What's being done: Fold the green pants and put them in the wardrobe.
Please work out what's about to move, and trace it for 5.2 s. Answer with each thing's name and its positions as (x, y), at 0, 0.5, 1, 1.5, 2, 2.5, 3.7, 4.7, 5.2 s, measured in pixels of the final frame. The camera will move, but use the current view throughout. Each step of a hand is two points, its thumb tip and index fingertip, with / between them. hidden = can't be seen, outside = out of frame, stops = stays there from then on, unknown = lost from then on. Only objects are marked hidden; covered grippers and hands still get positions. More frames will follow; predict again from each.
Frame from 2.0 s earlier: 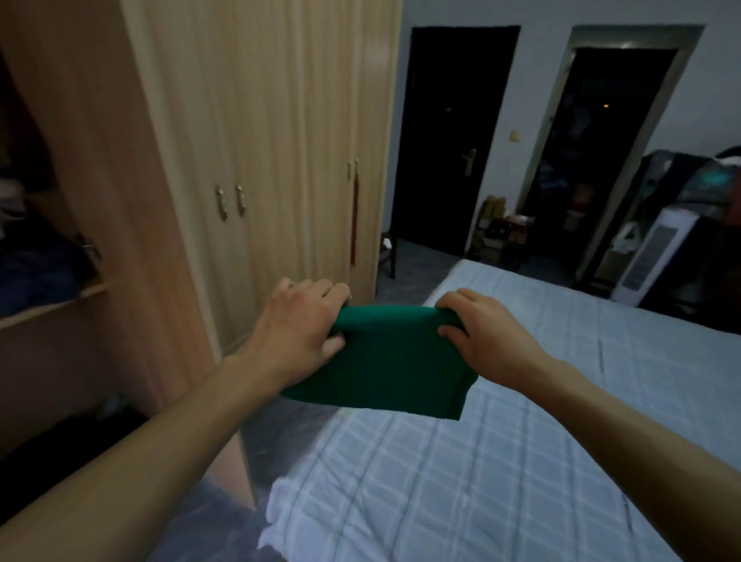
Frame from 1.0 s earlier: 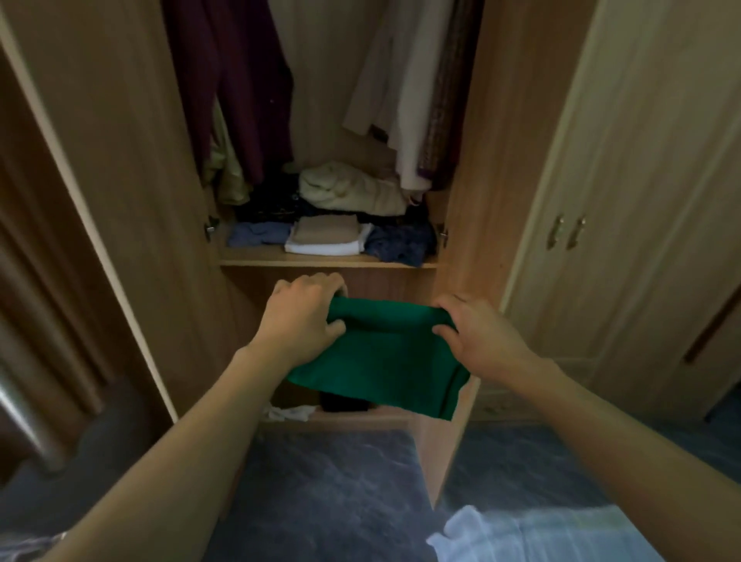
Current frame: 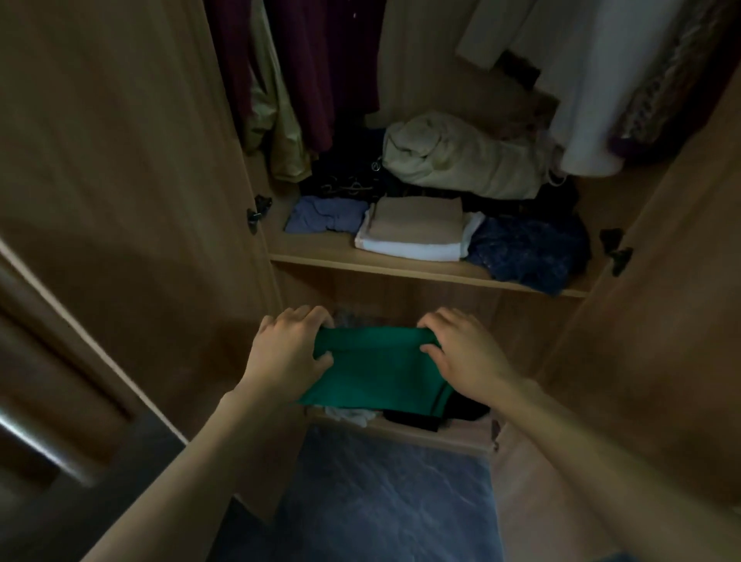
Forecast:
folded green pants: (377, 371) (358, 349) (361, 358) (355, 374) (355, 387) (356, 387) (341, 374) stops
left hand: (331, 351)/(330, 329) (330, 348)/(331, 329) (341, 359)/(343, 346) (342, 367)/(343, 361) (342, 376)/(345, 367) (350, 371)/(348, 361) (351, 341)/(348, 329) (343, 358)/(341, 335) (381, 324)/(378, 291)
right hand: (421, 344)/(420, 329) (389, 333)/(387, 323) (382, 348)/(381, 339) (375, 365)/(374, 359) (373, 375)/(372, 371) (365, 382)/(367, 368) (357, 352)/(367, 349) (390, 380)/(420, 341) (428, 365)/(479, 309)

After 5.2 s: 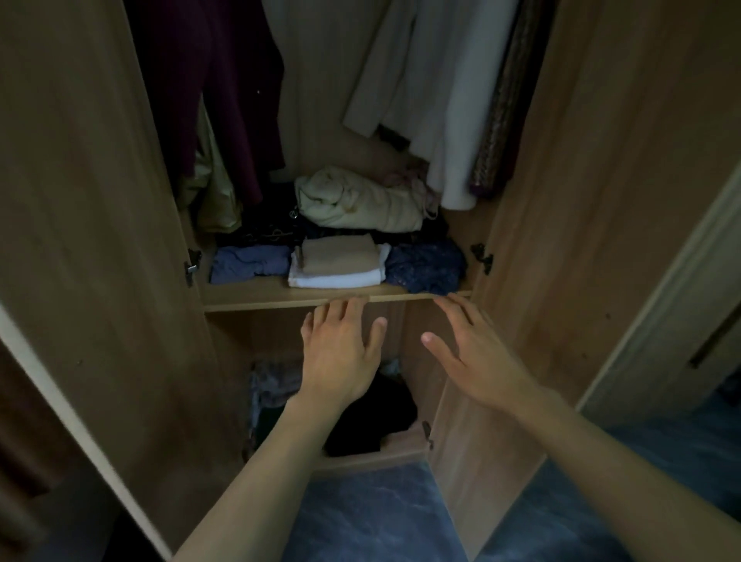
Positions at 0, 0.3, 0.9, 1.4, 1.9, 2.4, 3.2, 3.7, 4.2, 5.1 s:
wooden wardrobe door: (602, 197) (602, 197) (602, 197) (602, 197) (617, 164) (591, 154) (505, 148) (477, 141) (467, 135) (453, 135)
left hand: (380, 318)/(365, 300) (417, 311)/(404, 291) (589, 295)/(562, 279) (628, 275)/(604, 254) (640, 254)/(613, 235) (611, 256)/(584, 239) (466, 248)/(462, 219) (414, 238)/(411, 212) (395, 224)/(394, 197) (365, 206)/(361, 195)
right hand: (427, 330)/(438, 294) (476, 326)/(488, 288) (650, 296)/(651, 261) (685, 276)/(692, 242) (683, 242)/(712, 199) (612, 248)/(639, 200) (478, 226)/(494, 169) (426, 207)/(448, 143) (409, 203)/(428, 143) (387, 199)/(395, 144)

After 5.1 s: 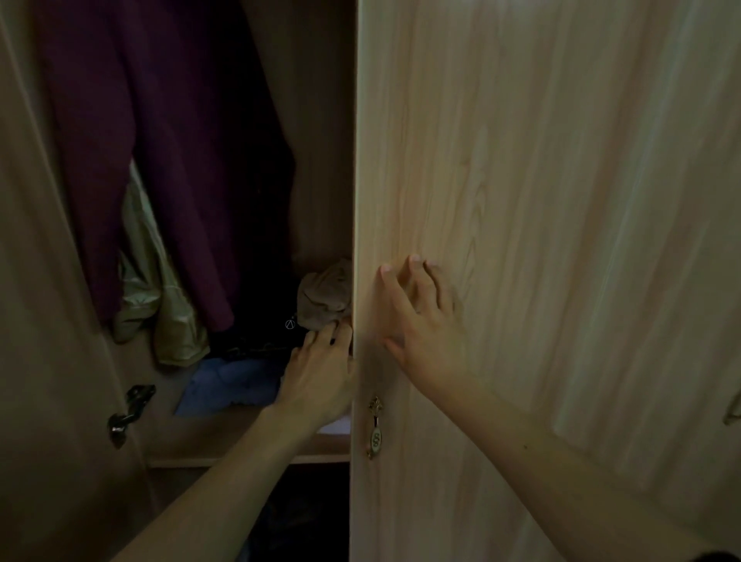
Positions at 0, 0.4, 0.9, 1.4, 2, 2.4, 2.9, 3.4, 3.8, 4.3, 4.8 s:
wooden wardrobe door: (486, 255) (480, 250) (482, 248) (491, 222) stops
wooden wardrobe door: (41, 382) (41, 382) (41, 382) (41, 382) (41, 382) (41, 382) (41, 382) outside outside (74, 251) (167, 194)
left hand: (351, 355)/(351, 333) (350, 345)/(346, 306) (336, 353)/(335, 305) (297, 373)/(286, 318) (241, 437)/(218, 351) outside unknown
right hand: (387, 342)/(395, 268) (381, 326)/(388, 262) (386, 329)/(386, 262) (357, 339)/(365, 284) (333, 436)/(342, 332) outside/(180, 413) outside outside outside outside (195, 516)/(277, 344)

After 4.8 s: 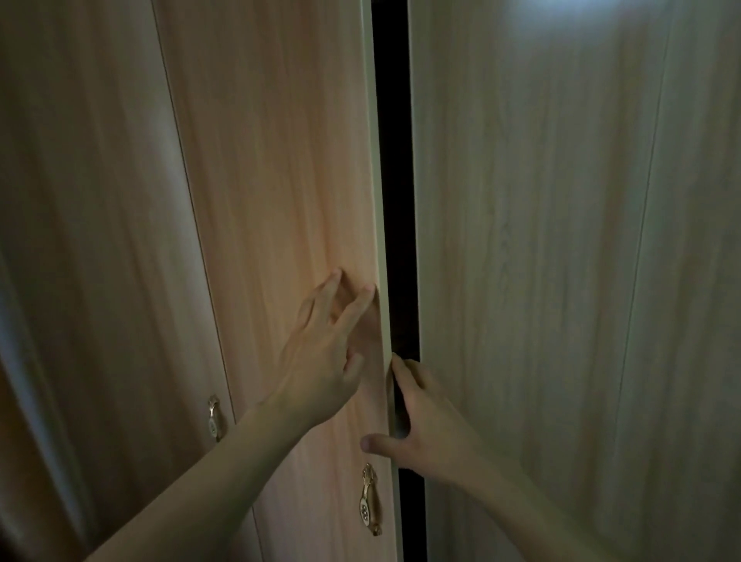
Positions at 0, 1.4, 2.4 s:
left hand: (358, 349)/(369, 284) (403, 333)/(400, 266) (401, 324)/(403, 264)
right hand: (356, 445)/(386, 345) (416, 352)/(423, 306) (429, 335)/(437, 259)

